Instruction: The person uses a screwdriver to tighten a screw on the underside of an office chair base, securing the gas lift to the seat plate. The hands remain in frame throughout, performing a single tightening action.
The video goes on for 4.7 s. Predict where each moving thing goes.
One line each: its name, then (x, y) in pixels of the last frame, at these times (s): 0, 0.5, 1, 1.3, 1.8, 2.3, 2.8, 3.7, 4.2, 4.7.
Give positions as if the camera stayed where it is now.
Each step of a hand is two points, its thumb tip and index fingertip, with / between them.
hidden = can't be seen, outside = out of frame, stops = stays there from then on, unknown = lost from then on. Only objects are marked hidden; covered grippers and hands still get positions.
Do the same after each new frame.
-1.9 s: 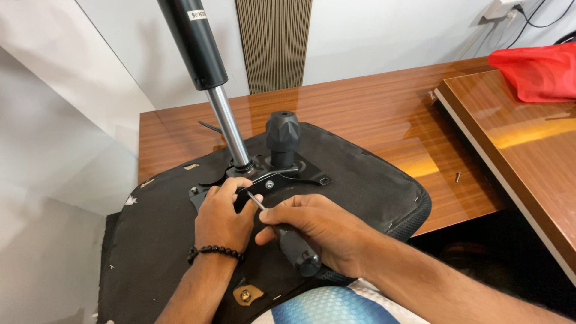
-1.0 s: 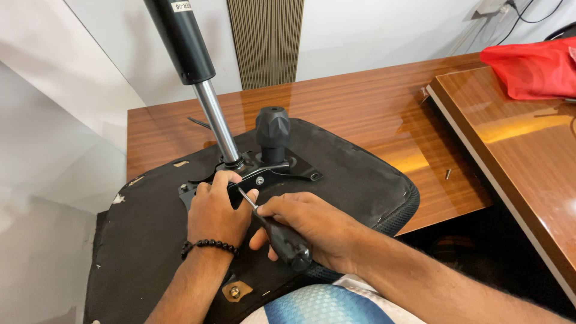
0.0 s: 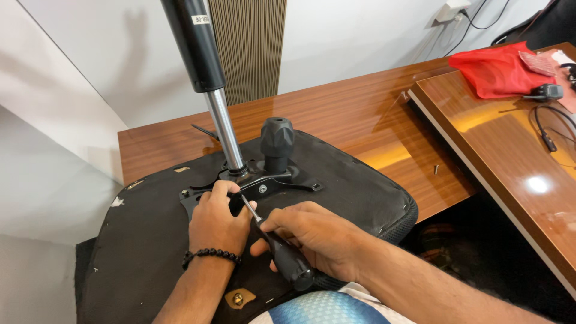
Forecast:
black-handled screwdriver: (278, 248) (278, 245) (279, 248) (290, 236) (286, 240) (292, 237) stops
right hand: (266, 222)/(258, 238) (263, 222)/(261, 234) (261, 230)/(257, 219) (272, 215)/(279, 226) (275, 213)/(263, 226) (271, 220)/(269, 237) (277, 207)/(264, 228) (277, 209)/(270, 222) (277, 205)/(271, 221) (273, 208)/(271, 223)

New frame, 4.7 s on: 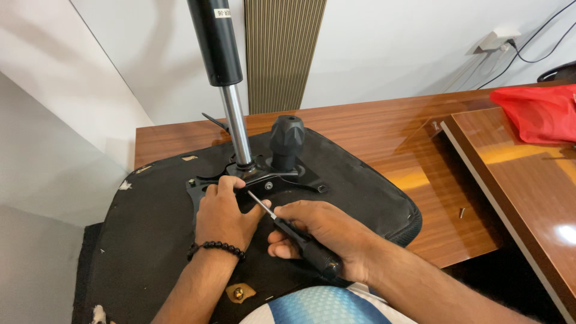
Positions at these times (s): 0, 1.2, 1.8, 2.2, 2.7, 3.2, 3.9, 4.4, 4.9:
black-handled screwdriver: (295, 237) (296, 235) (295, 240) (287, 241) (290, 241) (285, 244) (286, 243) (286, 246) (281, 243)
right hand: (280, 209)/(275, 224) (282, 211)/(280, 232) (279, 212)/(273, 226) (277, 210)/(271, 234) (273, 213)/(269, 228) (263, 222)/(271, 228) (266, 220)/(273, 225) (261, 226)/(269, 232) (272, 211)/(265, 220)

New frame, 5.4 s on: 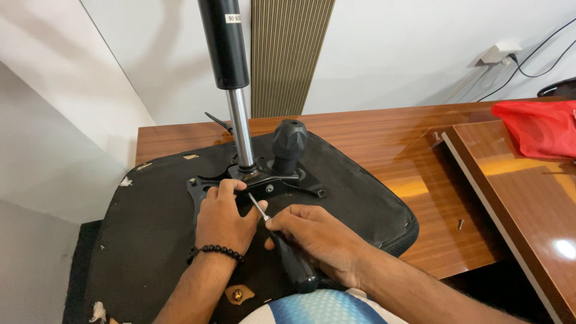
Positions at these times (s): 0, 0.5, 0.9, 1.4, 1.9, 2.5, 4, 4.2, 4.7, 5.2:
right hand: (273, 222)/(276, 233) (263, 226)/(265, 241) (270, 220)/(266, 228) (268, 223)/(266, 226) (269, 222)/(273, 228) (268, 221)/(272, 230) (274, 218)/(275, 233) (269, 208)/(266, 241) (269, 219)/(262, 237) (265, 220)/(272, 229)

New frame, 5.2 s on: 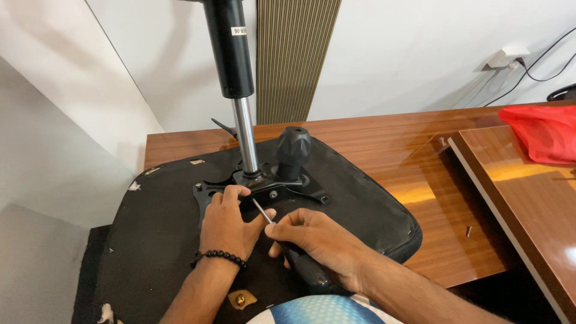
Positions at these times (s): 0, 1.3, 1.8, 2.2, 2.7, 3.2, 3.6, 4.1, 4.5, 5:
right hand: (269, 226)/(276, 235) (278, 222)/(274, 231) (271, 233)/(279, 236) (273, 227)/(279, 241) (268, 229)/(273, 234) (271, 231)/(272, 240) (273, 233)/(271, 240) (272, 234)/(273, 232) (271, 238)/(273, 233) (276, 232)/(275, 231)

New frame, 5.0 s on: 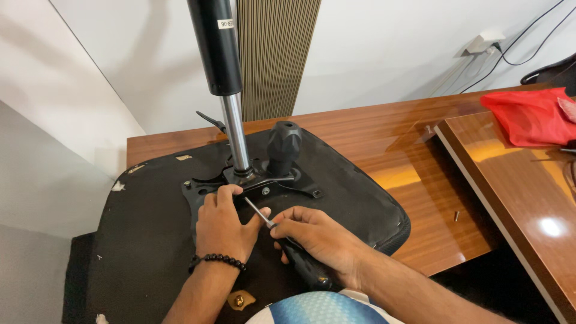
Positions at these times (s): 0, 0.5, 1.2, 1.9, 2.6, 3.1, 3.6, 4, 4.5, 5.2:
right hand: (274, 231)/(272, 230) (273, 231)/(272, 231) (273, 232)/(271, 232) (267, 225)/(266, 237) (278, 219)/(267, 232) (270, 229)/(272, 240) (268, 230)/(273, 238) (266, 233)/(270, 243) (269, 230)/(276, 235) (268, 234)/(271, 244)

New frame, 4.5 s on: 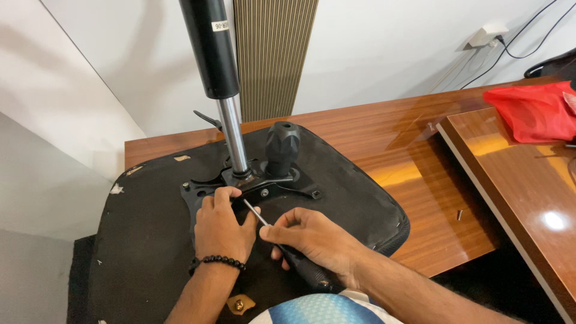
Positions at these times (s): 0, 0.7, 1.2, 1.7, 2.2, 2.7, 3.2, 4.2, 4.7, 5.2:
right hand: (267, 231)/(274, 236) (266, 236)/(269, 245) (268, 234)/(274, 238) (267, 235)/(271, 237) (268, 234)/(275, 237) (266, 235)/(271, 246) (267, 235)/(273, 240) (270, 226)/(273, 249) (274, 223)/(273, 238) (270, 223)/(276, 247)

